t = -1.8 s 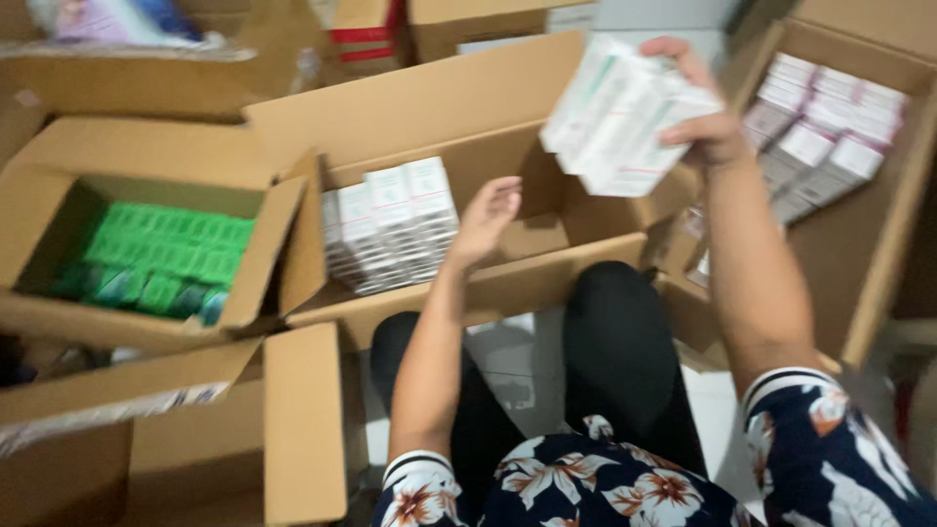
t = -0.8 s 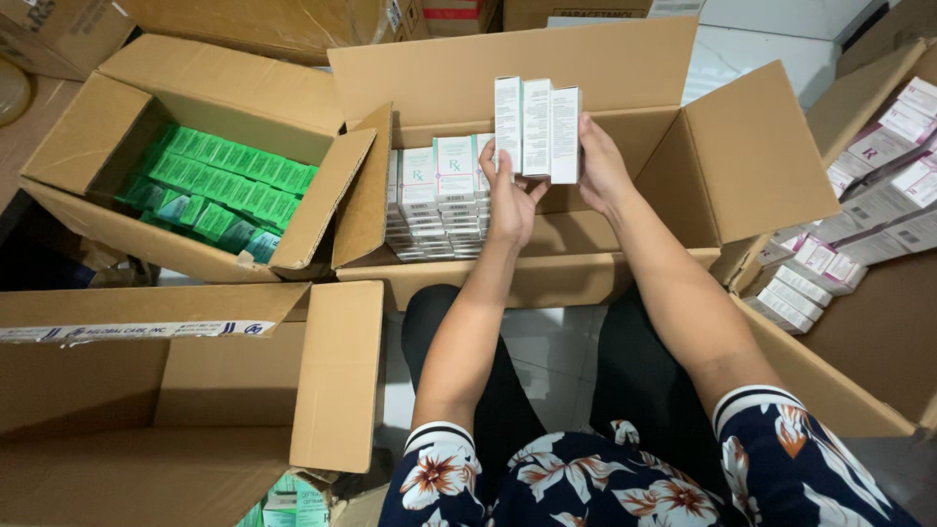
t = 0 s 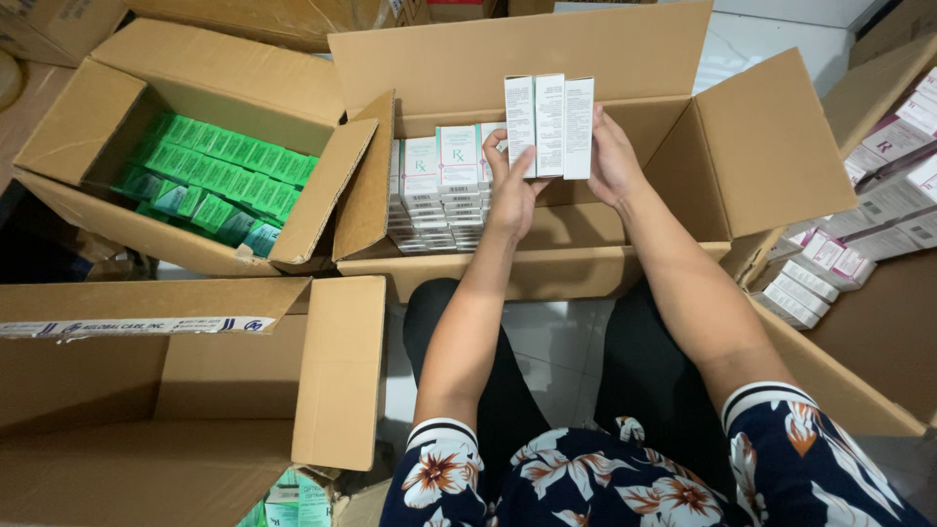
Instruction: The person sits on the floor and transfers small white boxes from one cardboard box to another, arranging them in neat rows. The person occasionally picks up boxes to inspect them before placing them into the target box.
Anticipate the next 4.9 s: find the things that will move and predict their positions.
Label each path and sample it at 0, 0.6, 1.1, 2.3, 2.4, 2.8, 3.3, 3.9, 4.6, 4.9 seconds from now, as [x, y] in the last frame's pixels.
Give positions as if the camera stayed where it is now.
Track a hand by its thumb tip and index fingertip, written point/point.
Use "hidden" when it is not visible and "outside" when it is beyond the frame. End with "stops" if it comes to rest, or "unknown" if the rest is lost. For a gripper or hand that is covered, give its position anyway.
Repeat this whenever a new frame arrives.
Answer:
pair of white Rx medicine boxes: [534, 126] [535, 122] [508, 116] [511, 121] [508, 122] [506, 129] [527, 143] [501, 154] [492, 157] [517, 173]
white Rx medicine box: [578, 129] [579, 126] [603, 106] [550, 140] [544, 148] [525, 182] [529, 205] [532, 121] [566, 112] [568, 147]
left hand: [528, 149]/[509, 132] [545, 156]/[509, 130] [516, 145]/[485, 127] [508, 149]/[486, 129] [500, 146]/[483, 129] [489, 153]/[484, 139] [492, 154]/[518, 153] [461, 157]/[442, 148] [491, 142]/[468, 121] [528, 163]/[502, 130]
right hand: [600, 104]/[563, 104] [603, 117]/[566, 99] [641, 91]/[582, 91] [550, 171]/[539, 128] [547, 181]/[535, 127] [540, 181]/[535, 135] [545, 201]/[557, 99] [503, 187]/[545, 145] [595, 119]/[630, 78] [571, 118]/[556, 112]

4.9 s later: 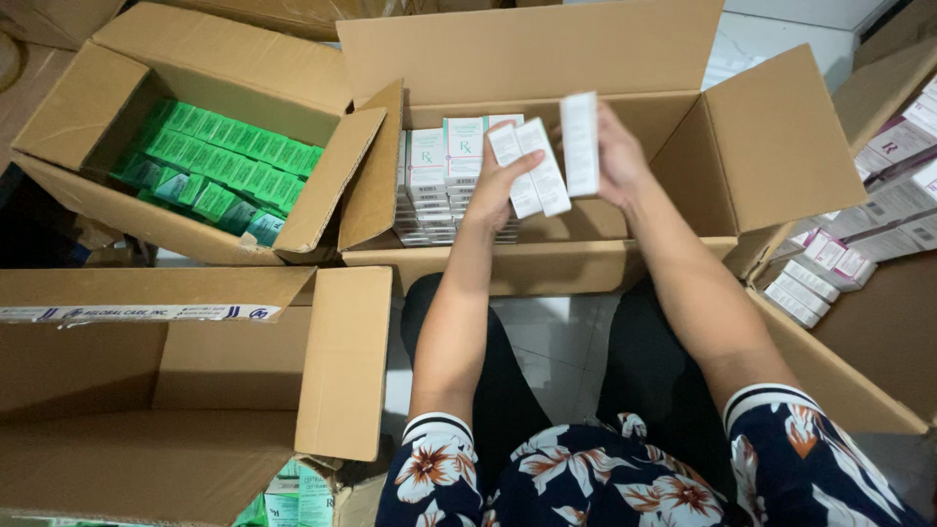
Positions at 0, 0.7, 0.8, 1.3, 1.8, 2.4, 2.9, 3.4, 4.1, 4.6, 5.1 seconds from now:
pair of white Rx medicine boxes: [529, 168] [530, 174] [528, 174] [458, 154] [375, 142] [401, 142] [397, 149] [388, 135] stops
white Rx medicine box: [581, 143] [568, 159] [568, 158] [571, 141] [561, 160] [560, 164] [563, 165] [556, 164] [497, 114] [578, 159] [547, 217]
left hand: [539, 158]/[514, 124] [542, 162]/[513, 124] [541, 162]/[512, 124] [466, 143]/[440, 127] [403, 156]/[364, 111] [447, 153]/[406, 111] [443, 184]/[414, 133] [440, 213]/[429, 143] [450, 213]/[425, 132] [517, 196]/[534, 140] [499, 193]/[511, 138]
right hand: [585, 114]/[570, 107] [573, 121]/[562, 112] [577, 117]/[560, 112] [588, 108]/[557, 113] [565, 142]/[550, 126] [560, 146]/[551, 128] [563, 141]/[558, 132] [554, 137]/[553, 130] [481, 127]/[515, 88] [566, 175]/[600, 124] [537, 226]/[545, 196]

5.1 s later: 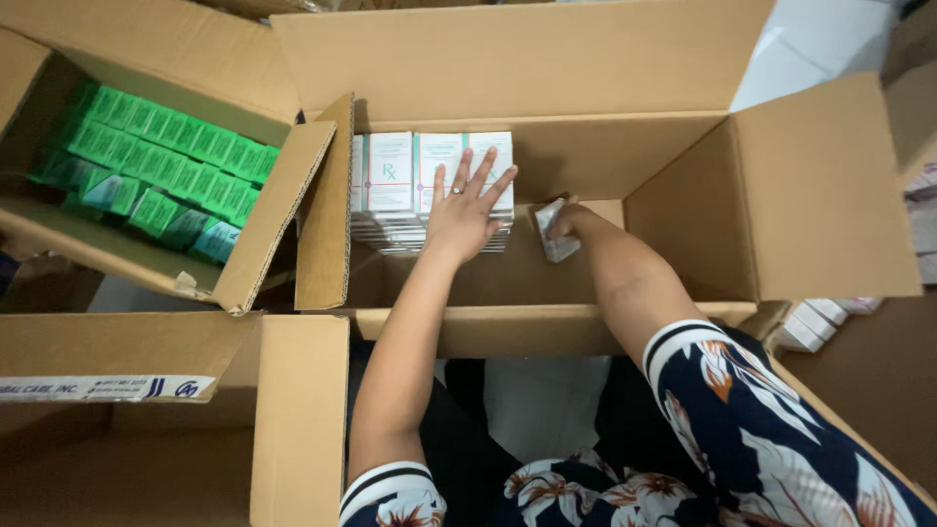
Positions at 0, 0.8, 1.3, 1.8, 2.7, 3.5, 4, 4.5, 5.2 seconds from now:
white Rx medicine box: [555, 230] [537, 229] [522, 223] [538, 217] stops
white Rx medicine box: hidden hidden hidden hidden hidden [813, 310] [779, 322] [766, 362] [778, 370]
white Rx medicine box: hidden hidden hidden hidden hidden [824, 297] [789, 308] [769, 351] [773, 357]
left hand: [500, 226]/[514, 167] [497, 223]/[511, 163] [504, 224]/[520, 164] [512, 231]/[534, 166] [668, 232]/[674, 194] [653, 228]/[670, 189] [647, 238]/[657, 201] [645, 246]/[651, 209] [651, 246]/[656, 215]
right hand: [543, 238]/[553, 202] [542, 255]/[537, 230] [529, 251]/[519, 231] [574, 215]/[557, 204] [925, 272]/[905, 258] [795, 320]/[826, 280] [782, 332]/[809, 280] [737, 364]/[740, 307] [745, 360]/[735, 333]

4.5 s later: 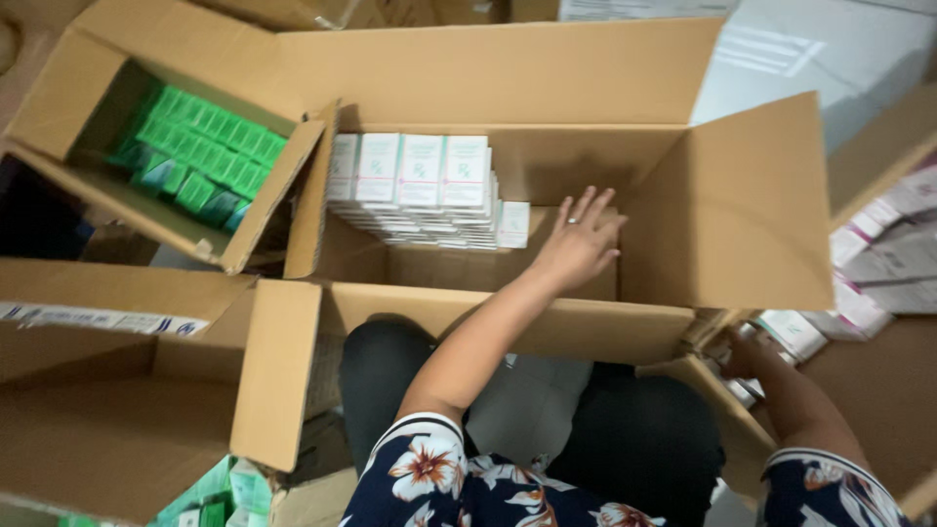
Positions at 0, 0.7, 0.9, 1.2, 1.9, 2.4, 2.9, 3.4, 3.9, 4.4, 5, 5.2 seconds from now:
white Rx medicine box: [744, 381] [754, 389] [784, 370] [934, 306] [554, 153] [535, 157] [561, 168] [546, 153] [587, 132] [562, 142] [550, 161] [553, 158]
white Rx medicine box: [748, 370] [750, 376] [774, 347] outside [549, 141] [528, 147] [531, 150] [508, 129] [513, 138] [514, 140] stops
left hand: [614, 255]/[621, 219] [619, 256]/[626, 225] [622, 250]/[625, 222] [617, 215]/[611, 198] [542, 173]/[531, 150] [517, 172]/[511, 148] [516, 171]/[519, 148] [481, 155]/[521, 147] [474, 154]/[522, 146] [477, 158]/[524, 154] [486, 163]/[529, 156] [490, 164]/[532, 156]
right hand: [714, 381]/[722, 324] [721, 377]/[714, 349] [753, 353]/[773, 316] [865, 310]/[919, 248] [592, 125]/[586, 108] [561, 121]/[565, 84] [572, 134]/[570, 95] [563, 149]/[585, 81] [622, 121]/[598, 76] [597, 123]/[565, 90] [574, 131]/[548, 106] [578, 130]/[550, 108]

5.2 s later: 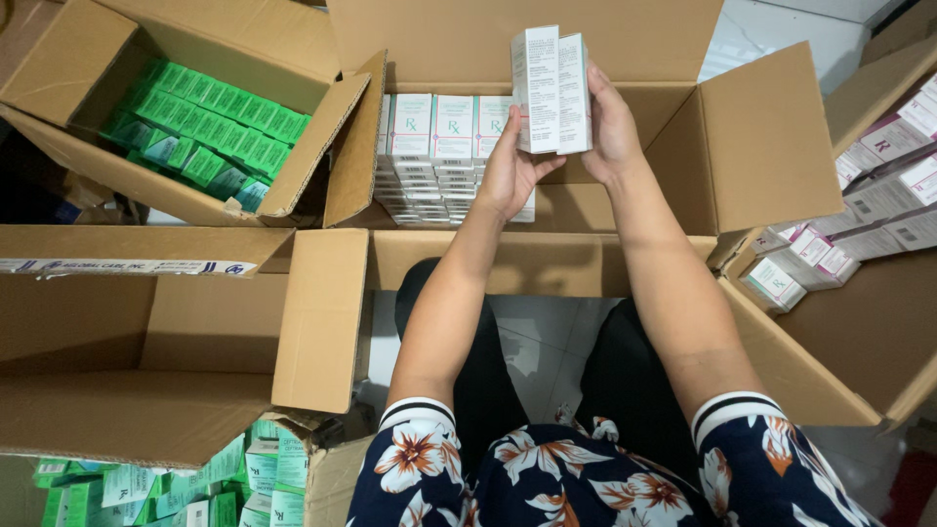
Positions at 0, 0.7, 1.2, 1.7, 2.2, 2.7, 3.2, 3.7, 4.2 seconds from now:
white Rx medicine box: [574, 94] [581, 88] [588, 81] [567, 130] [569, 209] [564, 208] [528, 191] stops
white Rx medicine box: [536, 89] [545, 86] [539, 82] [479, 80] [465, 70] [470, 46] [470, 47] [505, 84] [556, 167]
left hand: [510, 109]/[545, 107] [520, 109]/[550, 109] [518, 103]/[544, 104] [469, 101]/[478, 101] [459, 94]/[471, 92] [462, 79]/[474, 81] [462, 79]/[472, 80] [498, 102]/[489, 102] [512, 115]/[490, 91]
right hand: [595, 70]/[566, 54] [601, 67]/[568, 68] [615, 57]/[565, 57] [586, 106]/[560, 113] [563, 189]/[563, 189] [549, 207]/[557, 191] [518, 189]/[525, 173] [548, 131]/[532, 129] [566, 166]/[561, 161]

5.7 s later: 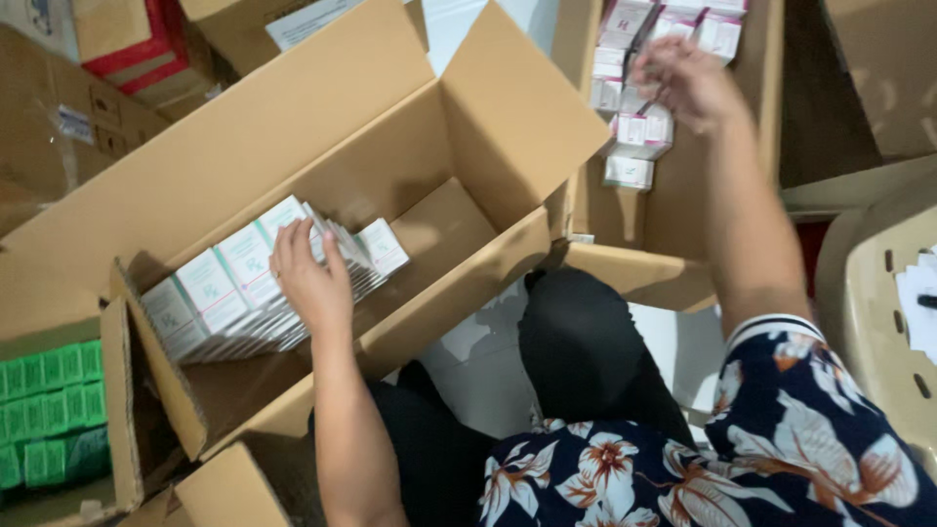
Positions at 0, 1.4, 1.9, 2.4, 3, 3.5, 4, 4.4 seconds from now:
pair of white Rx medicine boxes: [628, 173] [605, 197] [586, 249] [610, 229] [371, 174] [304, 219] [303, 221] [288, 231]
left hand: [328, 235]/[309, 221] [321, 242]/[301, 227] [309, 248]/[292, 236] [323, 242]/[308, 232] [341, 216]/[337, 184] [300, 229]/[304, 218] [276, 239]/[305, 204] [270, 245]/[302, 209]
right hand: [659, 52]/[655, 52] [616, 217]/[622, 177] [549, 240]/[542, 219] [590, 172]/[588, 145] [396, 159]/[380, 128] [327, 191]/[320, 175] [338, 181]/[324, 158] [335, 204]/[312, 177]

